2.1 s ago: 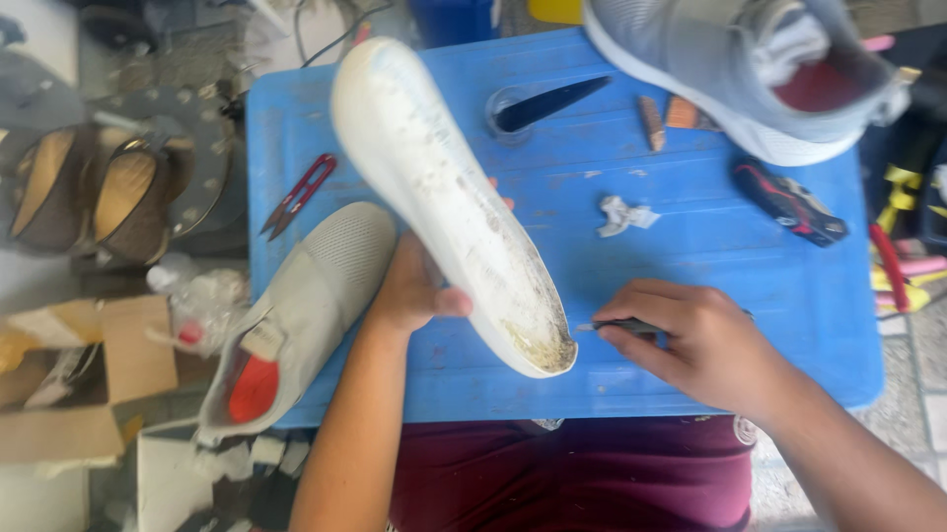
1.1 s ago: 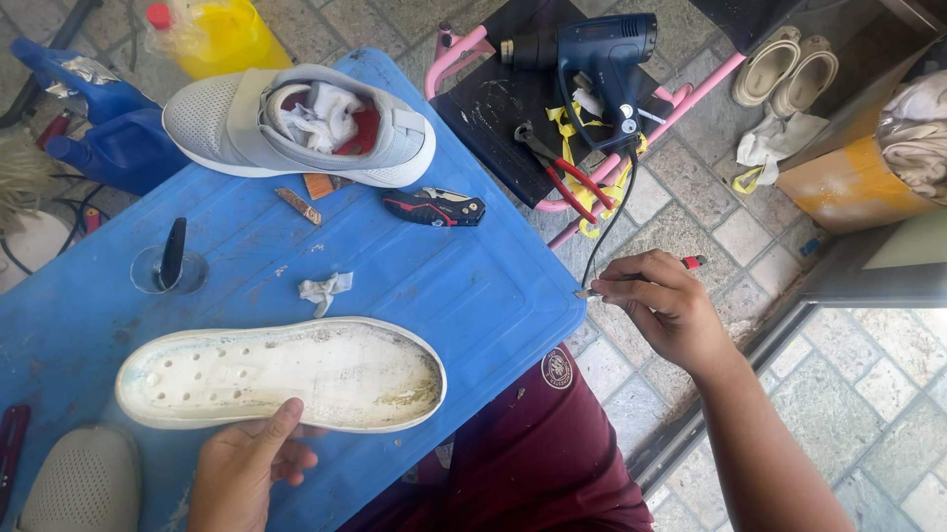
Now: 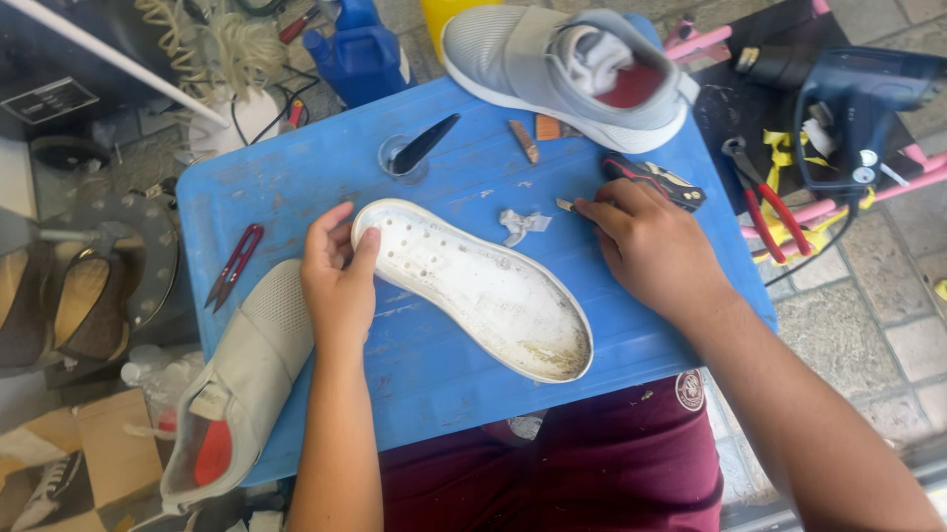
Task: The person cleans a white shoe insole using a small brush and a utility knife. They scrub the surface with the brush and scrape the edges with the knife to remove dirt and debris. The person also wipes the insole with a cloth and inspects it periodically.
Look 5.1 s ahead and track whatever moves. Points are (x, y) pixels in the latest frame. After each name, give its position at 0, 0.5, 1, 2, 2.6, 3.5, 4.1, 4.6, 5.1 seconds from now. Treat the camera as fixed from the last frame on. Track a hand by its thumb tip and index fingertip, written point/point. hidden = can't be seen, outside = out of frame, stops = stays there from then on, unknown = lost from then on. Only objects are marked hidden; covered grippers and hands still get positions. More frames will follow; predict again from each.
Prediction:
white shoe sole: (473, 290) (463, 295) (462, 299) (411, 270) (431, 229) (441, 240) (443, 241) (446, 243) (464, 269)
slim red and grey utility knife: (621, 225) (651, 231) stops
small crumpled white cloth: (522, 225) (536, 244) (415, 243) (517, 287) (501, 258) (533, 299) (527, 307) (541, 288) (440, 176)
left hand: (374, 229)/(351, 202) (353, 207)/(361, 202) (348, 193)/(363, 209) (267, 187)/(308, 184) (435, 278)/(388, 161) (449, 311)/(397, 164) (448, 309)/(403, 166) (444, 304)/(423, 185) (450, 314)/(437, 193)
right hand: (599, 233)/(578, 206) (534, 248)/(523, 238) (416, 262)/(403, 242) (522, 302)/(518, 288) (508, 270)/(499, 255) (531, 308)/(533, 298) (530, 316)/(528, 303) (549, 295)/(543, 283) (440, 187)/(437, 165)

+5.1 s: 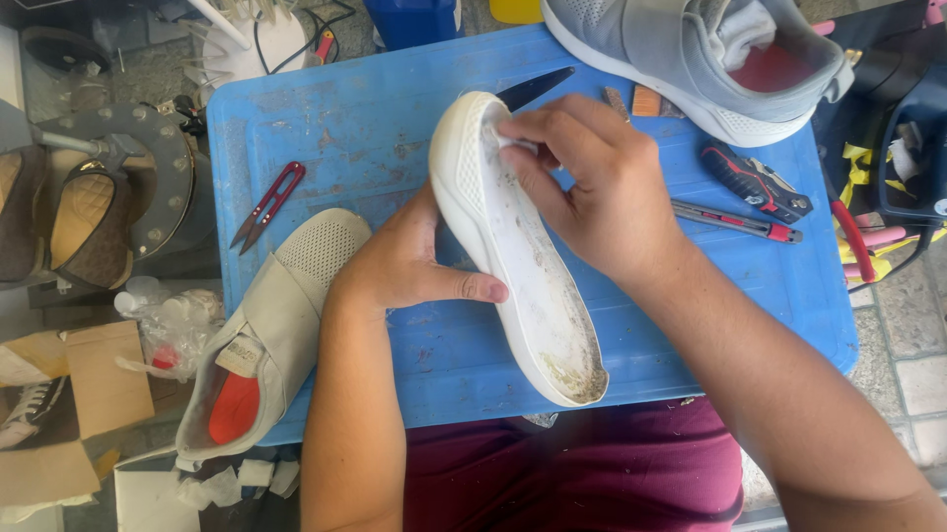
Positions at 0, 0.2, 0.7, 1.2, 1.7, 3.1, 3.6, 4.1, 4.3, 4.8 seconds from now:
white shoe sole: (515, 251) (515, 252) (502, 255) (518, 325) (488, 327) (486, 329) (487, 328) (497, 326) (503, 326) (488, 329)
small crumpled white cloth: (502, 139) (496, 152) (505, 207) (510, 217) (514, 227) (520, 220) (677, 270) hidden hidden hidden
left hand: (499, 302)/(486, 157) (500, 305)/(486, 157) (482, 297)/(480, 165) (509, 286)/(505, 193) (497, 285)/(509, 176) (495, 286)/(504, 190) (493, 275)/(501, 189) (507, 241)/(516, 156) (513, 239)/(519, 155) (492, 230)/(503, 155)
right hand: (507, 153)/(511, 127) (507, 168)/(507, 146) (511, 220)/(519, 209) (535, 247)/(542, 228) (520, 234)/(520, 219) (520, 227)/(525, 219) (679, 290)/(699, 280) (937, 311)/outside (872, 262)/(909, 236) (641, 227)/(641, 208)

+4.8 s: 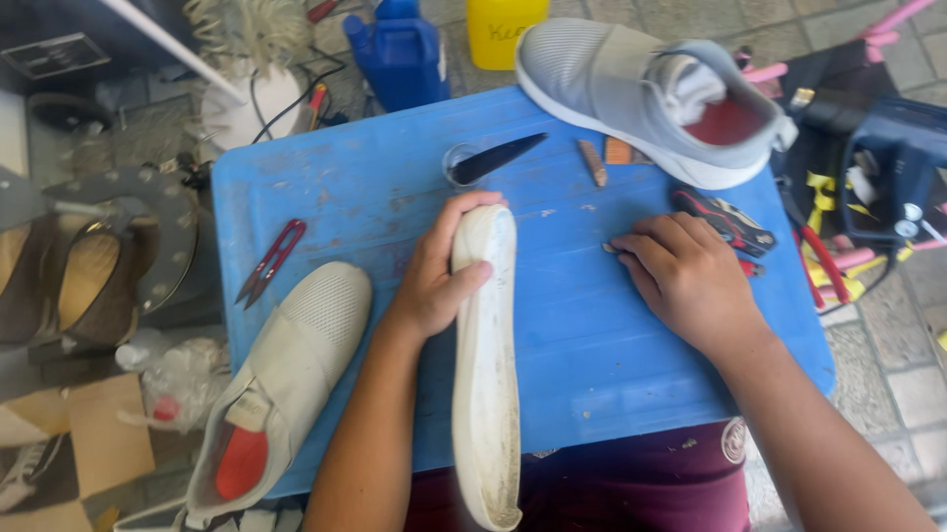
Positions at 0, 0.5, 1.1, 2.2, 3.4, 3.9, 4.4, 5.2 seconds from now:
white shoe sole: (485, 362) (486, 362) (502, 356) (502, 356) (471, 300) hidden hidden (468, 370)
slim red and grey utility knife: (684, 257) (592, 283) (588, 279) (582, 289) (581, 260) (602, 243) (622, 227) (561, 258)
left hand: (486, 269)/(493, 199) (493, 260)/(485, 202) (494, 255)/(477, 205) (493, 260)/(479, 206) (463, 255)/(464, 202) unknown
right hand: (623, 260)/(622, 243) (535, 278)/(527, 263) (521, 274)/(520, 262) (517, 276)/(513, 262) (516, 293)/(505, 275) unknown

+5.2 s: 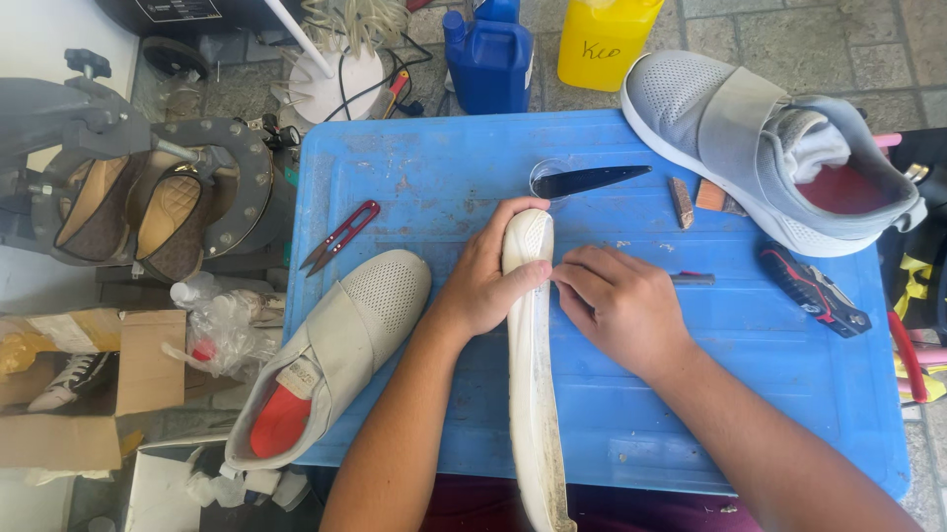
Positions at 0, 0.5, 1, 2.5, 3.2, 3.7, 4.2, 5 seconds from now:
slim red and grey utility knife: (644, 276) (637, 272) (636, 282) (633, 291) (638, 285) (634, 290) (629, 302) (625, 306)
right hand: (564, 290)/(560, 277) (555, 290)/(557, 275) (554, 287)/(558, 272) (553, 290)/(556, 280) (556, 290)/(558, 278) (555, 292)/(557, 281) (567, 308)/(561, 291) (558, 308)/(549, 284)

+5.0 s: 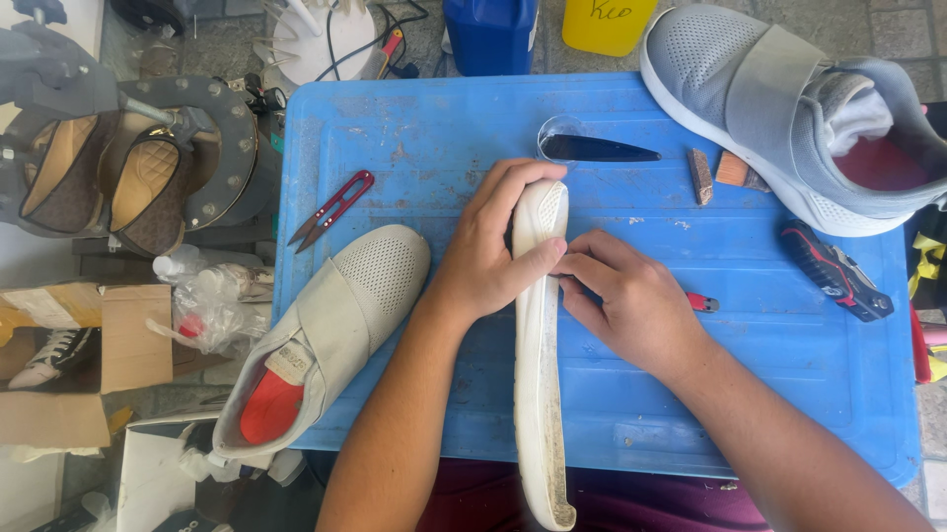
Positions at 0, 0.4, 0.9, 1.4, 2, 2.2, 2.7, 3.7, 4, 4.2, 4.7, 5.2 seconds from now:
left hand: (561, 244)/(558, 173) (551, 243)/(554, 193) (550, 239)/(556, 190) (544, 235)/(551, 189) (546, 234)/(553, 187) (549, 232)/(556, 185) (555, 230)/(561, 182) (550, 227)/(556, 177) (551, 228)/(557, 178) (551, 228)/(558, 179) (555, 230)/(562, 179) (549, 231)/(555, 184)
right hand: (564, 291)/(556, 266) (564, 283)/(557, 258) (559, 290)/(556, 265) (554, 289)/(554, 262) (559, 277)/(557, 251) (573, 271)/(574, 251) (565, 284)/(563, 263) (555, 286)/(554, 258) (558, 288)/(556, 256) (567, 291)/(562, 267) (556, 289)/(560, 266) (577, 269)/(570, 245)

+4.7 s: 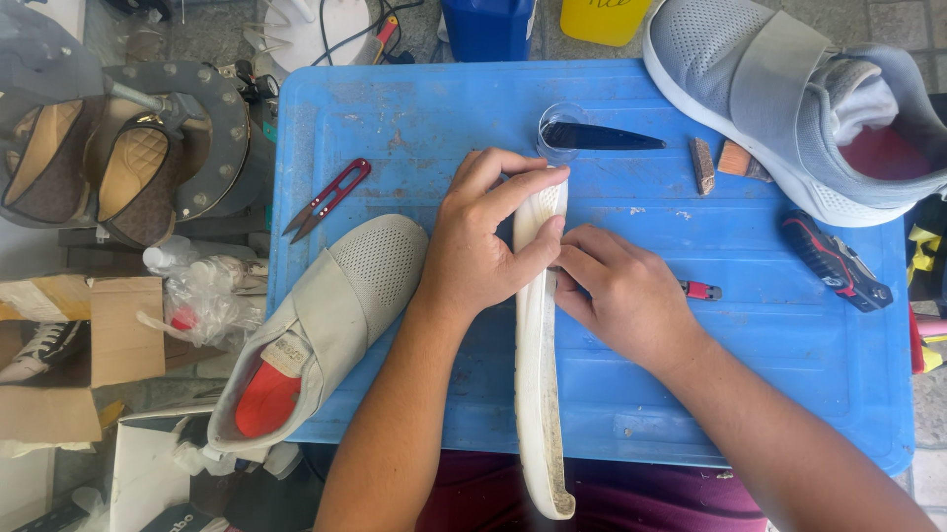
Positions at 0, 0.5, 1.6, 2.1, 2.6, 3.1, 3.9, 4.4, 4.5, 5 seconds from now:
white shoe sole: (539, 343) (527, 345) (496, 268) (537, 291) (558, 375) (569, 389) (581, 391) (588, 392) (591, 392) (574, 373)
slim red and grey utility knife: (636, 279) (649, 273) hidden (744, 309) stops
left hand: (556, 223)/(564, 171) (549, 224)/(557, 176) (371, 288)/(290, 252) (421, 377)/(362, 353) (554, 316)/(553, 271) (572, 278)/(556, 267) (567, 259)/(557, 258) (556, 262)/(572, 264) (554, 261)/(574, 264) (518, 241)/(525, 240)
right hand: (555, 284)/(559, 260) (577, 263)/(570, 239) (650, 221)/(630, 219) (666, 216)/(645, 201) (620, 261)/(611, 259) (629, 237)/(614, 246) (603, 247)/(583, 253) (624, 234)/(597, 259) (629, 232)/(601, 256) (590, 253)/(585, 254)

